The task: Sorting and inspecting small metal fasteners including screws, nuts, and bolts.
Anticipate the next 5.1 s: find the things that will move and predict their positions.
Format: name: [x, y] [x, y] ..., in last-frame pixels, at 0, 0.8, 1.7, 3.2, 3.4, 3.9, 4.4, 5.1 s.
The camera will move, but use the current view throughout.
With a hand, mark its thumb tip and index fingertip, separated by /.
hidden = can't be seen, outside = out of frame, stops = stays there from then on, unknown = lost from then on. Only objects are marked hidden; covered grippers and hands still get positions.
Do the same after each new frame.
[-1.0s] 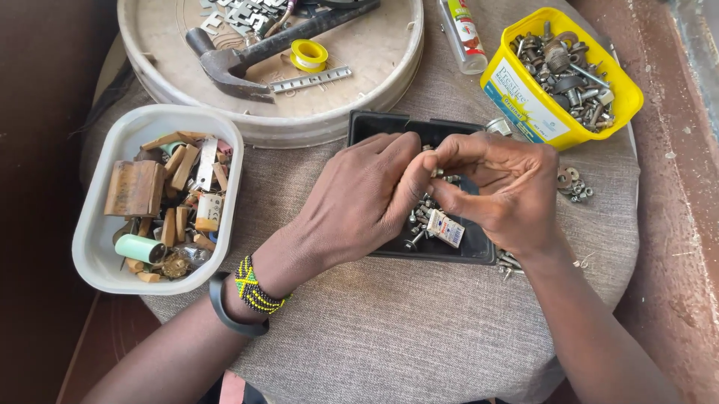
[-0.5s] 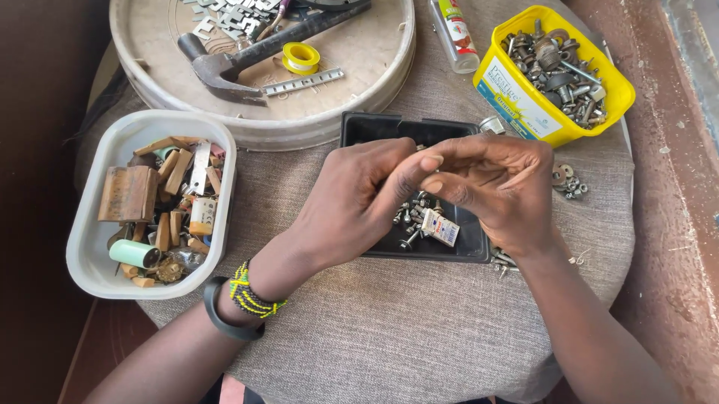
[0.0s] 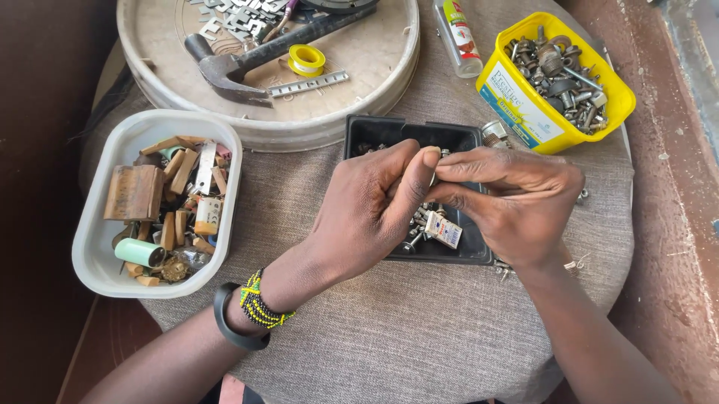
short metal bolt with washer and nut: [434, 177] [423, 165] [430, 178] [442, 161] [440, 166] [439, 168] [435, 169] [430, 174]
left hand: [432, 159]/[402, 195] [429, 179]/[405, 193] [425, 166]/[411, 198] [427, 170]/[423, 167] [428, 174]/[418, 174] [429, 177]/[418, 173] [429, 170]/[406, 192] [422, 152]/[412, 187]
right hand: [424, 189]/[441, 172] [431, 180]/[426, 167] [420, 186]/[436, 170] [436, 174]/[449, 145] [434, 180]/[450, 153] [437, 174]/[448, 160] [438, 180]/[444, 157] [420, 180]/[432, 162]

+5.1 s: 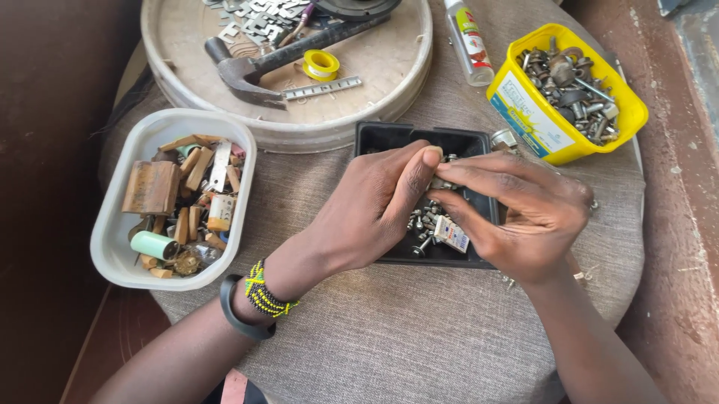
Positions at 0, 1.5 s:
right hand: [430, 185]/[442, 168] [439, 178]/[444, 190]

